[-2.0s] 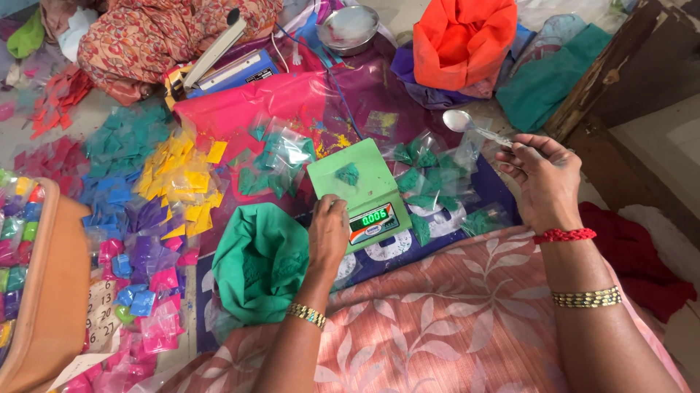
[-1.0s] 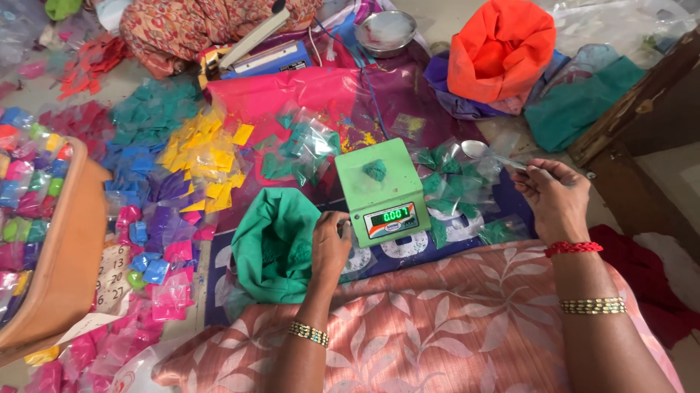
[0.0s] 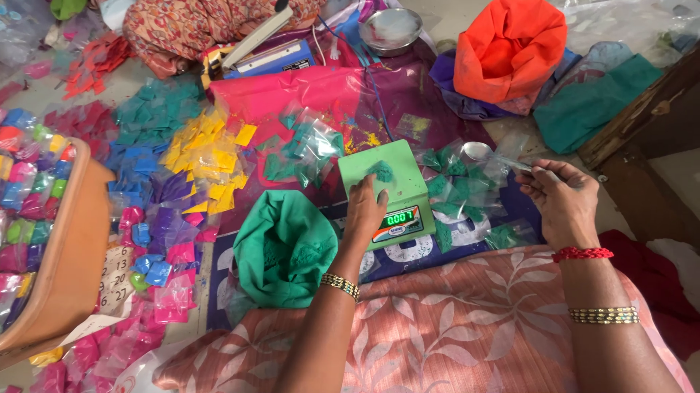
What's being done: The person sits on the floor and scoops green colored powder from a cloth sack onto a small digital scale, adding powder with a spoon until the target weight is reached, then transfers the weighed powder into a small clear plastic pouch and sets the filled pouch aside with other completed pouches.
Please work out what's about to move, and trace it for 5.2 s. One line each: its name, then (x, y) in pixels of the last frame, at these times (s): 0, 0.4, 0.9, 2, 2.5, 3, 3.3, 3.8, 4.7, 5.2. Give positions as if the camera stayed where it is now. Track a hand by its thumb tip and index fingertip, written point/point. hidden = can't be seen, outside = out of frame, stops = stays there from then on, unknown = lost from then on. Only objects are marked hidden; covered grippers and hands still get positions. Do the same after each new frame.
metal spoon: (501, 159) (500, 161) (502, 160) (295, 239) (296, 239) (306, 232) (313, 232) (359, 227) (402, 178) (395, 177)
left hand: (385, 192)/(374, 174) (368, 204)/(359, 189) (394, 186)/(381, 169) (267, 240)/(258, 236) (264, 237)/(254, 236) (257, 237)/(249, 236) (261, 237)/(251, 236) (258, 237)/(248, 234) (263, 237)/(254, 231) (264, 237)/(256, 231)
right hand: (539, 167)/(536, 165) (537, 169)/(533, 166) (539, 168)/(535, 165) (298, 233)/(295, 230) (297, 234)/(292, 231) (325, 228)/(321, 224) (332, 227)/(328, 225) (384, 229)/(380, 227) (422, 187)/(419, 179) (419, 196)/(413, 185)

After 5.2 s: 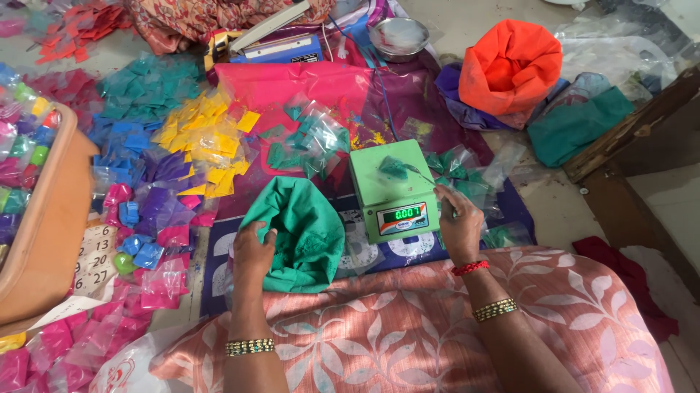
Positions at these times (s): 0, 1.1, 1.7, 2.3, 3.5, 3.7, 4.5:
metal spoon: (422, 177) (501, 163) (509, 159) (497, 161) (520, 150) (522, 150) (517, 158)
clear pouch of green powder: (393, 167) (393, 167) (396, 173) (373, 162) hidden hidden hidden
clear pouch of green powder: hidden hidden hidden hidden (453, 181) (448, 179) (382, 170)
left hand: (272, 230)/(261, 223) (387, 219)/(372, 189) (418, 171)/(398, 155) (376, 165)/(377, 159) (471, 196)/(468, 187) (456, 193)/(457, 189) (383, 188)/(380, 177)
right hand: (444, 197)/(440, 185) (536, 177)/(531, 172) (547, 179)/(543, 172) (537, 177)/(532, 171) (558, 173)/(555, 165) (561, 173)/(556, 166) (554, 176)/(550, 170)

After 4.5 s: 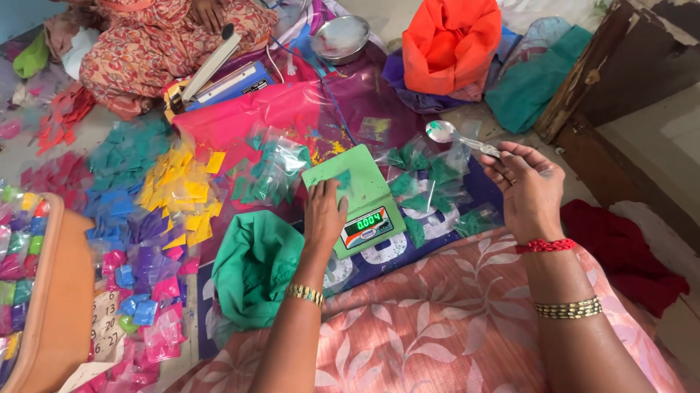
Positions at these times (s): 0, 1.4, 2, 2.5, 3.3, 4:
metal spoon: (465, 141) (456, 145) (449, 138) (474, 124) stops
clear pouch of green powder: (340, 180) (335, 177) (269, 151) hidden hidden hidden
left hand: (345, 197)/(339, 188) (325, 178)/(323, 177) (297, 163)/(282, 151) (421, 151)/(418, 156) (432, 162)/(421, 150) (417, 160)/(424, 149)
right hand: (507, 153)/(503, 147) (499, 155)/(496, 150) (495, 148)/(489, 142) (520, 143)/(516, 135) stops

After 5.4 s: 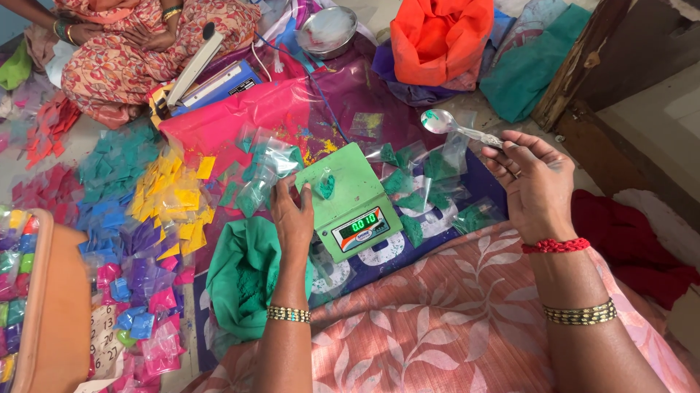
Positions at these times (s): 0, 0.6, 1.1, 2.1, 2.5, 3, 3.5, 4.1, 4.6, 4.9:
metal spoon: (465, 131) (396, 168) (334, 189) (343, 191) (343, 189) (343, 190) (335, 196) (348, 187) (400, 153) (417, 145)
clear pouch of green powder: (325, 186) (325, 186) (313, 195) (315, 193) (319, 192) (321, 192) (323, 192) (326, 188) stops
left hand: (308, 187)/(295, 179) (315, 201)/(305, 192) (318, 204)/(307, 189) (323, 205)/(312, 189) (327, 205)/(315, 189) (327, 206)/(316, 190) (328, 205)/(316, 191) (323, 206)/(311, 191) (313, 204)/(301, 188) (327, 187)/(310, 175)
right hand: (511, 144)/(506, 137) (432, 165)/(425, 162) (351, 192)/(347, 182) (367, 191)/(362, 191) (363, 192)/(358, 186) (363, 193)/(358, 187) (355, 199)/(351, 194) (374, 187)/(367, 187) (440, 159)/(435, 154) (459, 151)/(454, 148)

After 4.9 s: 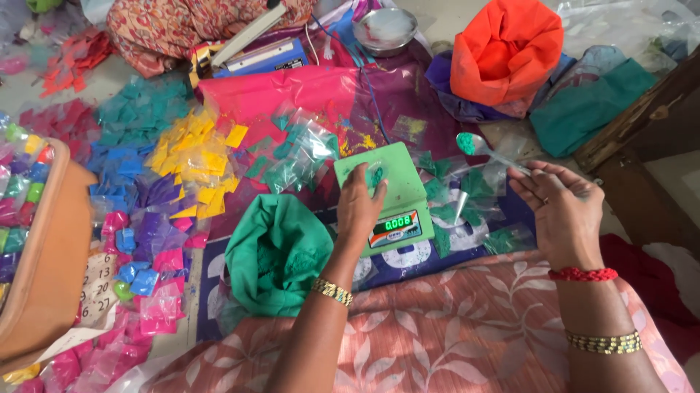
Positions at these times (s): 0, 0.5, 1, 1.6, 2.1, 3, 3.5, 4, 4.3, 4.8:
metal spoon: (495, 156) (503, 148) (516, 140) (539, 135) (539, 143) (386, 196) (327, 230) (465, 151) (508, 154) (515, 145)
green cloth sack of powder: (277, 254) (277, 254) (277, 254) (277, 254) (277, 254) (295, 247) (299, 240) (288, 254) stops
clear pouch of green powder: (374, 176) (285, 130) hidden hidden hidden hidden hidden hidden hidden hidden
clear pouch of green powder: hidden hidden hidden (430, 150) (380, 172) (378, 175) (378, 175) (378, 175) (384, 173) (258, 143)
left hand: (383, 179)/(366, 164) (295, 139)/(296, 133) (417, 150)/(426, 129) (441, 156)/(442, 151) (373, 185)/(370, 174) (260, 228)/(254, 223) (268, 226)/(261, 222) (344, 203)/(330, 190) (376, 176)/(374, 168) (263, 144)/(256, 147)
right hand: (541, 171)/(534, 167) (547, 165)/(544, 160) (562, 162)/(556, 156) (583, 160)/(576, 153) (582, 162)/(574, 157) (428, 216)/(420, 205) (342, 237)/(333, 227) (510, 164)/(502, 159) (553, 169)/(548, 164) (565, 160)/(559, 154)

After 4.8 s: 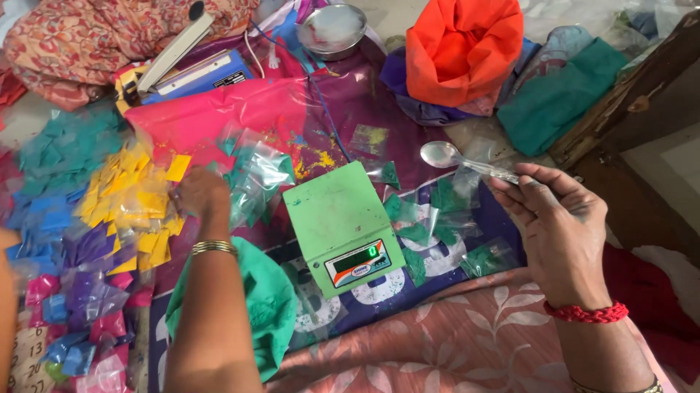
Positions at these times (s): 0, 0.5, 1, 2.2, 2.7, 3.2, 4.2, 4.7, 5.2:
metal spoon: (468, 164) (474, 161) (470, 163) (492, 165) (495, 165) (492, 163) (489, 162) (496, 163) (455, 193)
clear pouch of green powder: (385, 175) (385, 175) (394, 168) (349, 211) stops
left hand: (208, 176)/(201, 179) (380, 154)/(366, 135) (404, 147)/(394, 136) (390, 258)/(390, 244) (449, 222)/(426, 204) (413, 181)/(413, 172) (427, 216)/(428, 214) (409, 192)/(415, 188) (287, 300)/(284, 296)
right hand: (527, 178)/(519, 171) (535, 178)/(527, 170) (525, 179)/(517, 172) (547, 179)/(538, 172) (551, 180)/(540, 171) (550, 179)/(539, 169) (544, 177)/(535, 168) (551, 177)/(541, 171) (505, 195)/(498, 191)

